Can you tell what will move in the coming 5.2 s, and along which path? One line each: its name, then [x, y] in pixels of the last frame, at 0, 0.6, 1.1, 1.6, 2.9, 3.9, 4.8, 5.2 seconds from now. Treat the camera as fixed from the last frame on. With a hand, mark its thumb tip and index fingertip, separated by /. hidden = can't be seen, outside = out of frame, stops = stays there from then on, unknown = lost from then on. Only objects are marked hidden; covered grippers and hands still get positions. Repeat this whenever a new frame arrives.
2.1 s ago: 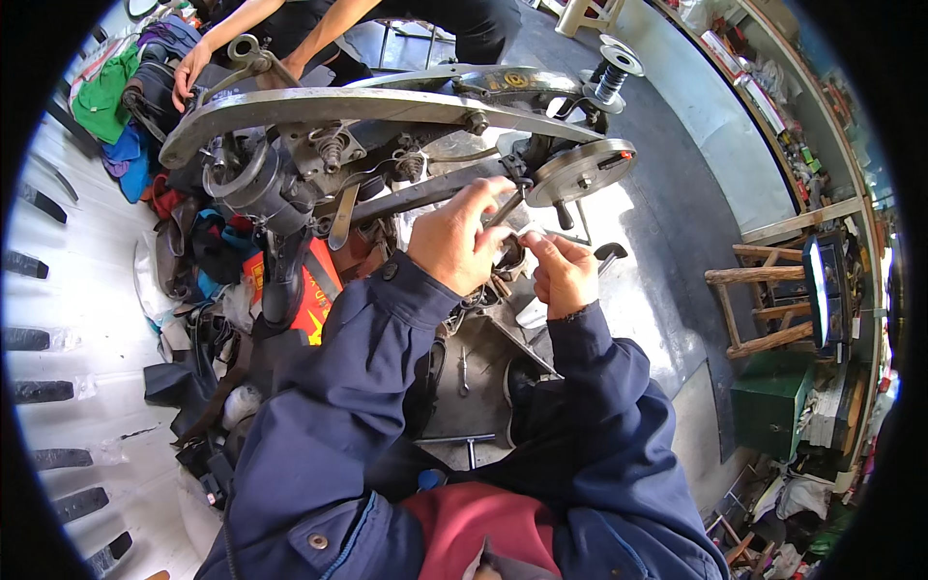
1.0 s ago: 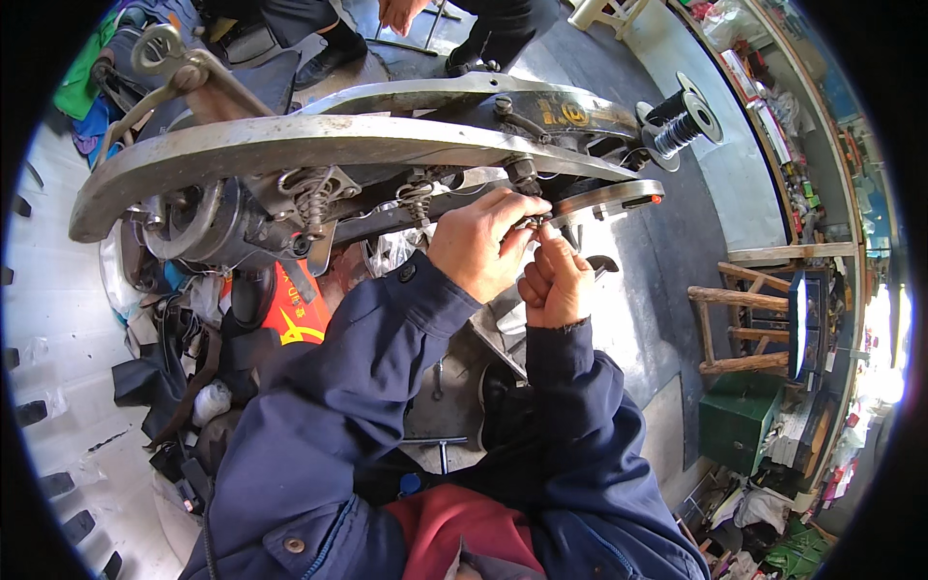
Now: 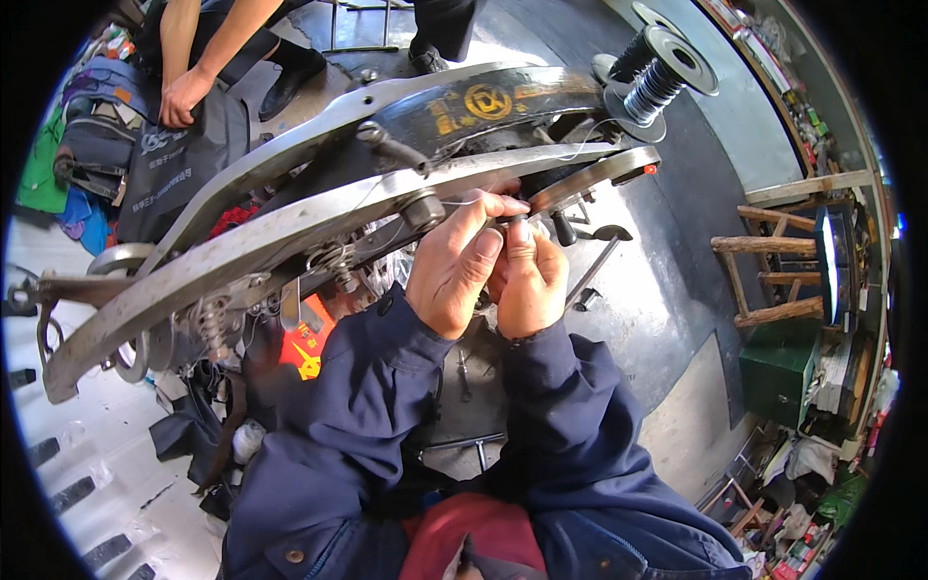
left hand: [493, 230]/[517, 212] [498, 234]/[518, 204] [497, 224]/[518, 203] [489, 221]/[522, 197] [489, 231]/[501, 214] [497, 223]/[498, 212] [477, 213]/[497, 199] [483, 224]/[499, 211]
right hand: [516, 217]/[487, 246] [528, 218]/[511, 242] [531, 219]/[519, 236] [534, 225]/[514, 237] [520, 252]/[524, 254] [520, 223]/[519, 225] [505, 233]/[503, 230] [487, 248]/[487, 246]

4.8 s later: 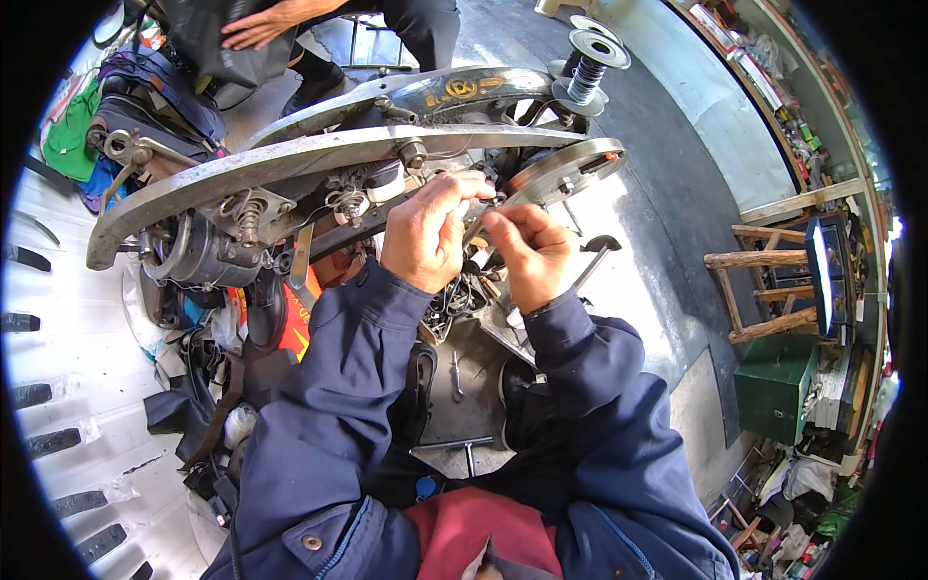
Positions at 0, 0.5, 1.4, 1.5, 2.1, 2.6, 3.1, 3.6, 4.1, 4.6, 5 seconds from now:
left hand: [464, 195]/[482, 185] [470, 206]/[484, 196] [481, 190]/[471, 189] [481, 191]/[472, 190] [484, 190]/[471, 191] stops
right hand: [491, 220]/[490, 219] [475, 233]/[476, 233] [526, 226]/[548, 208] [526, 223]/[543, 209] [601, 182]/[604, 181] [582, 184]/[580, 181] [549, 210]/[550, 199] [540, 229]/[540, 216] [570, 198]/[569, 198] [586, 187]/[582, 189] [582, 184]/[579, 189]

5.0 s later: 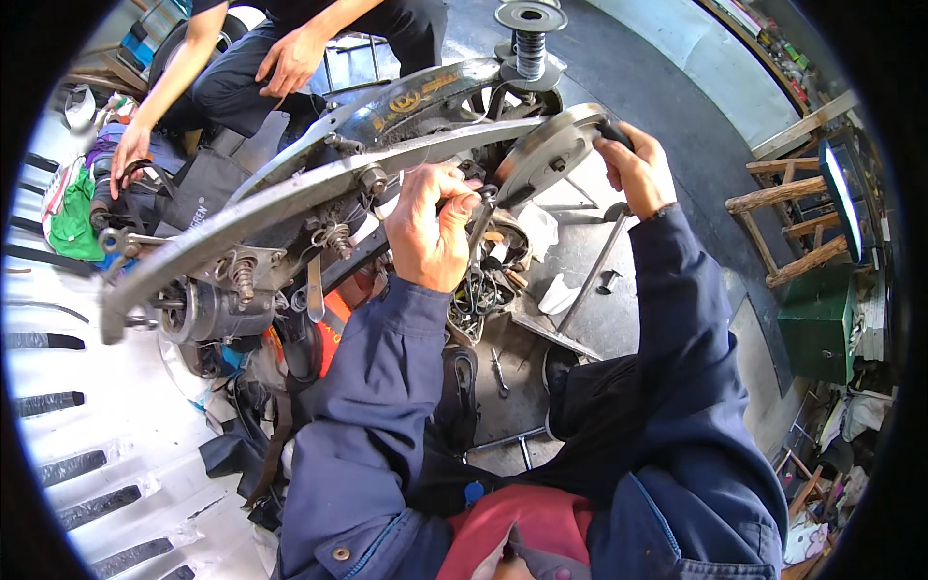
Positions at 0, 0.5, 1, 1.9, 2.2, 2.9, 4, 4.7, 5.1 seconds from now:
right hand: [575, 158]/[575, 163] [571, 175]/[569, 171] [537, 213]/[542, 203] [530, 217]/[526, 209] [554, 180]/[555, 184] [583, 152]/[575, 160] [525, 206]/[528, 209] [520, 191]/[525, 209] [590, 143]/[588, 156]

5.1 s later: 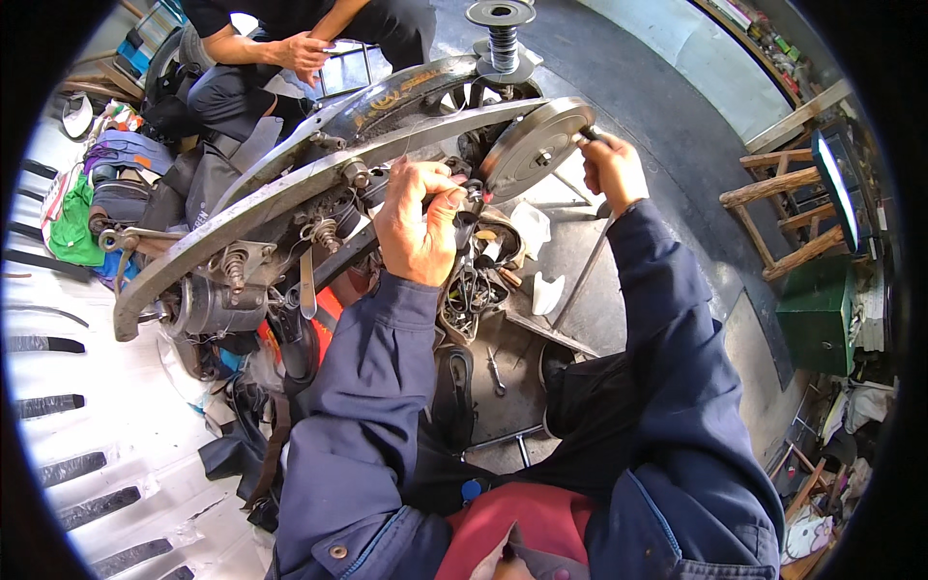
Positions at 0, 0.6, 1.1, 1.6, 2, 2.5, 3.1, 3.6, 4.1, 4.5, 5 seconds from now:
right hand: [578, 138]/[576, 151] [519, 245]/[548, 252] [466, 247]/[465, 225] [477, 333]/[463, 329] [487, 402]/[471, 382] [504, 222]/[524, 201] [583, 141]/[583, 150] [575, 147]/[574, 154] [558, 170]/[556, 174] [562, 151]/[560, 157] [546, 179]/[547, 180]

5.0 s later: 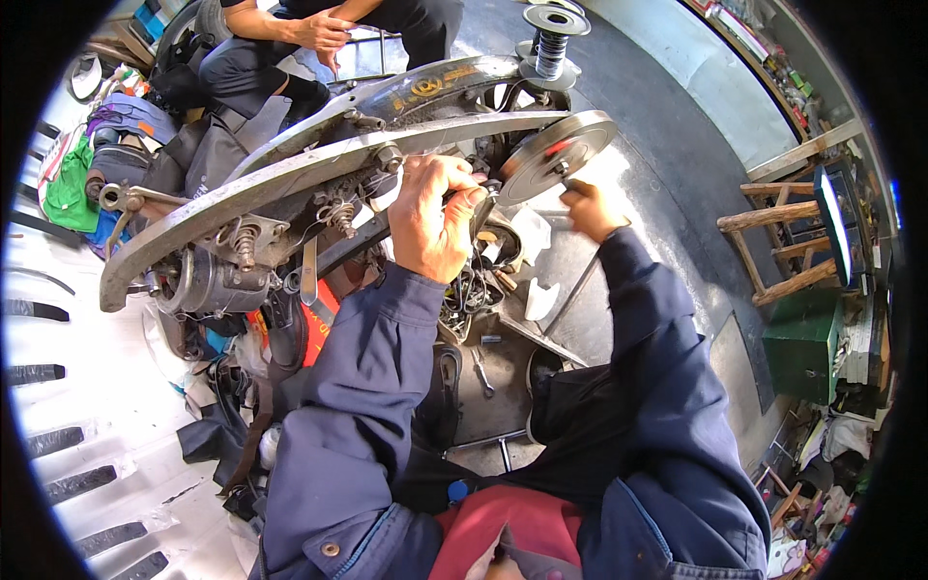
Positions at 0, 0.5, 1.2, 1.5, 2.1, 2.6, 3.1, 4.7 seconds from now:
right hand: [556, 187]/[556, 187] [532, 206]/[526, 198] [589, 153]/[580, 157] [547, 195]/[538, 192] [596, 156]/[589, 162] [593, 148]/[585, 153] [594, 146]/[589, 160] [556, 187]/[556, 190]

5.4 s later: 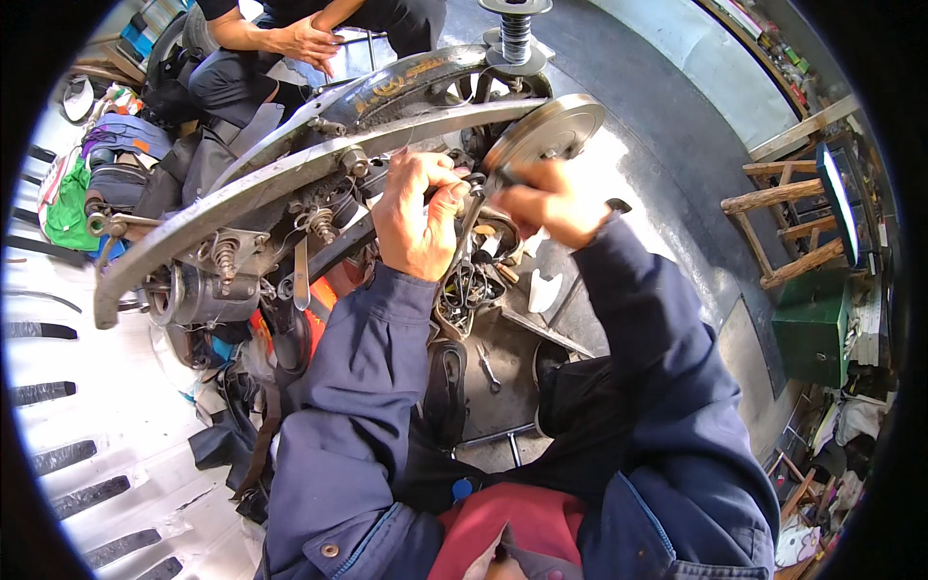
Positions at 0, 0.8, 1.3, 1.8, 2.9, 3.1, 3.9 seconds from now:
right hand: [510, 206]/[509, 201] [500, 192]/[503, 201] [516, 194]/[520, 189] [531, 189]/[536, 194] [502, 212]/[498, 203] [587, 130]/[578, 137] [511, 196]/[517, 193]

